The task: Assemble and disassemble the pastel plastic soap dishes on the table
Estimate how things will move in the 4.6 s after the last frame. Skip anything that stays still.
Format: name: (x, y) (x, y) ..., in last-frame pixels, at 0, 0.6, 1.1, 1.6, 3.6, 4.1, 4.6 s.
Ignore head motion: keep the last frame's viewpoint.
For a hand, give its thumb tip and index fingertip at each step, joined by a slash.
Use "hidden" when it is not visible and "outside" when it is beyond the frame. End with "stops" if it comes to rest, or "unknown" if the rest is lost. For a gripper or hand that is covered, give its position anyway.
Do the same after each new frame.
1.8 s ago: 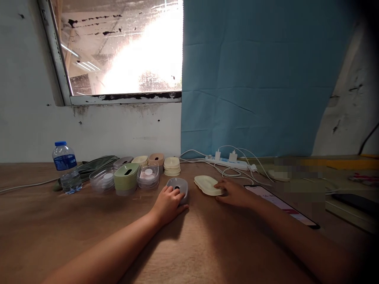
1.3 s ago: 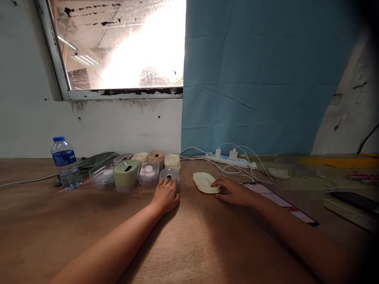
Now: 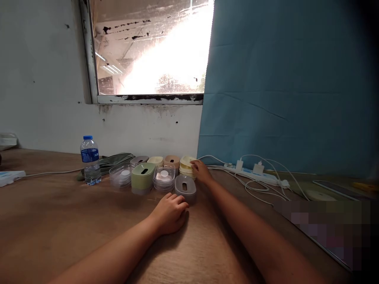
left hand: (187, 212)/(189, 209) (185, 212)/(187, 203) (184, 211)/(186, 203) (146, 175)/(146, 175) (143, 186)/(133, 190) (148, 187)/(141, 191) (151, 187)/(143, 193)
right hand: (190, 165)/(189, 163) (192, 170)/(189, 164) (214, 211)/(203, 201) (255, 204)/(256, 203) (259, 201)/(266, 205) (198, 169)/(197, 164) (192, 164)/(190, 162)

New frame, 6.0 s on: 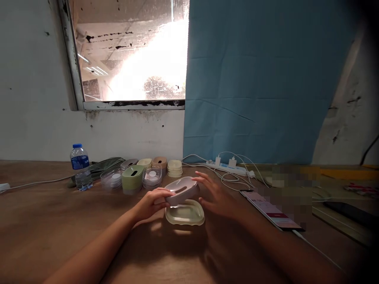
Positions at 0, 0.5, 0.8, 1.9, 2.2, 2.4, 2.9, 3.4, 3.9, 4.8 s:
gray slotted soap dish shell: (182, 190) (185, 208) (185, 210) (184, 210) (184, 210) (184, 210) (184, 206) (183, 209) stops
cream soap dish base: (185, 214) (185, 214) (184, 224) (182, 227) (184, 226) (185, 227) hidden hidden hidden hidden
clear soap dish lid with sticker: (152, 174) (152, 174) (152, 174) (153, 176) (153, 175) (153, 176) (167, 176) (185, 194) (183, 197) (184, 201)
left hand: (169, 205)/(176, 195) (169, 220)/(177, 212) (173, 224)/(178, 216) (150, 183)/(154, 180) (151, 183)/(152, 185) (151, 183)/(152, 186) (157, 178)/(149, 181) (171, 195)/(164, 192) (165, 190)/(162, 190) (172, 200)/(175, 195)
right hand: (201, 199)/(192, 181) (203, 227)/(197, 210) (203, 229)/(199, 215) (202, 228)/(199, 214) (202, 228)/(199, 214) (202, 228)/(198, 214) (195, 205)/(192, 190) (196, 209)/(192, 186) (193, 211)/(188, 189) (198, 220)/(189, 194)

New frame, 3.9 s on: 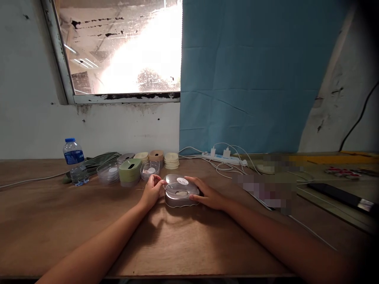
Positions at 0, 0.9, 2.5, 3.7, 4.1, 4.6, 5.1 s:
gray slotted soap dish shell: (181, 196) (182, 196) (201, 163) stops
clear soap dish lid with sticker: (181, 185) (182, 188) (201, 158) stops
cream soap dish base: (171, 156) (171, 156) (171, 156) (169, 156) (174, 171) (180, 196) (182, 196)
left hand: (163, 179)/(160, 180) (170, 188)/(172, 184) (156, 184)/(160, 183) (148, 177)/(155, 173) (146, 178)/(155, 178) (146, 179)/(153, 183) (141, 171)/(145, 167)
right hand: (190, 197)/(185, 178) (195, 205)/(186, 182) (196, 167)/(196, 162) (168, 164)/(168, 160) (187, 180)/(182, 180) (199, 195)/(194, 198) (200, 196)/(195, 199)

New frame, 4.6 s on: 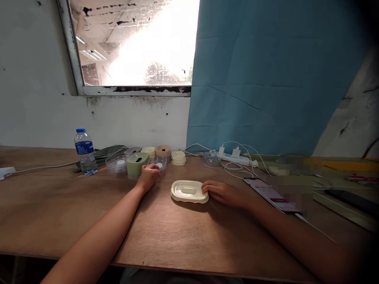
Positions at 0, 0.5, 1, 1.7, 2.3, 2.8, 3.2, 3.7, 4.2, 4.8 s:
cream soap dish base: (189, 192) (191, 192) (192, 193) (193, 200) (193, 200) (193, 201) (193, 201) hidden hidden hidden
green slotted soap dish shell: (137, 162) (140, 158) (139, 159) (191, 184) (192, 188) stops
clear soap dish lid with sticker: (158, 164) (158, 164) (158, 164) (158, 164) (158, 164) (158, 164) (158, 164) (159, 164) (160, 161) (186, 167)
left hand: (154, 173)/(161, 178) (150, 165)/(154, 161) (145, 164)/(144, 160) (181, 195)/(186, 188) (180, 197)/(184, 190) (180, 198)/(184, 191) (182, 198)/(185, 195) (155, 170)/(159, 166) (159, 167)/(160, 165) (171, 170)/(164, 168)
right hand: (209, 193)/(203, 196) (210, 193)/(205, 196) (211, 194)/(205, 196) (214, 202)/(204, 180) (212, 203)/(205, 191) (211, 204)/(206, 192) (213, 205)/(206, 197) (212, 203)/(206, 196) (211, 205)/(206, 195) (210, 190)/(205, 173)

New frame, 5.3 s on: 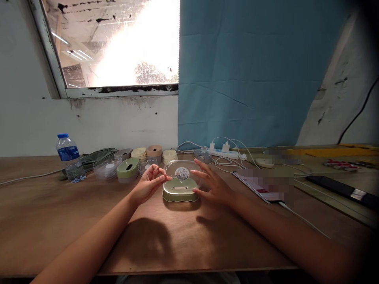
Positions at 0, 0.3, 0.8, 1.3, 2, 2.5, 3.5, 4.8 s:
green slotted soap dish shell: (180, 190) (180, 190) (180, 190) (180, 192) (186, 195) (186, 195) (194, 176) (203, 151)
clear soap dish lid with sticker: (181, 173) (181, 173) (180, 177) (180, 183) (185, 185) (186, 186) (195, 170) (203, 147)
left hand: (164, 177)/(158, 173) (163, 176)/(158, 172) (165, 176)/(160, 178) (167, 180)/(164, 179) (171, 191)/(173, 181) (174, 200)/(176, 181) (162, 184)/(163, 179) (161, 185)/(163, 180)
right hand: (195, 189)/(190, 172) (196, 189)/(190, 173) (193, 195)/(188, 175) (193, 196)/(186, 178) (201, 201)/(194, 182) (205, 207)/(195, 183) (197, 187)/(200, 170) (201, 155)/(212, 145)

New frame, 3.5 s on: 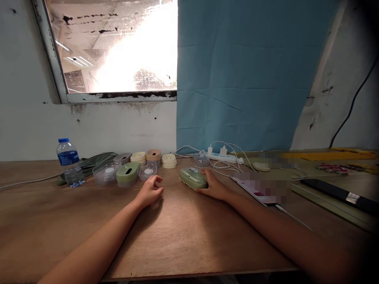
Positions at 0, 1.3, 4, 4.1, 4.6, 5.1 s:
green slotted soap dish shell: (193, 180) (201, 155) stops
clear soap dish lid with sticker: (194, 174) (201, 151) stops
left hand: (161, 188)/(163, 182) (161, 189)/(163, 184) (132, 177)/(133, 172) stops
right hand: (196, 190)/(199, 174) (200, 159)/(210, 149) (197, 171)/(199, 168) (198, 171)/(200, 168) (198, 171)/(199, 168) (189, 169)/(190, 166)

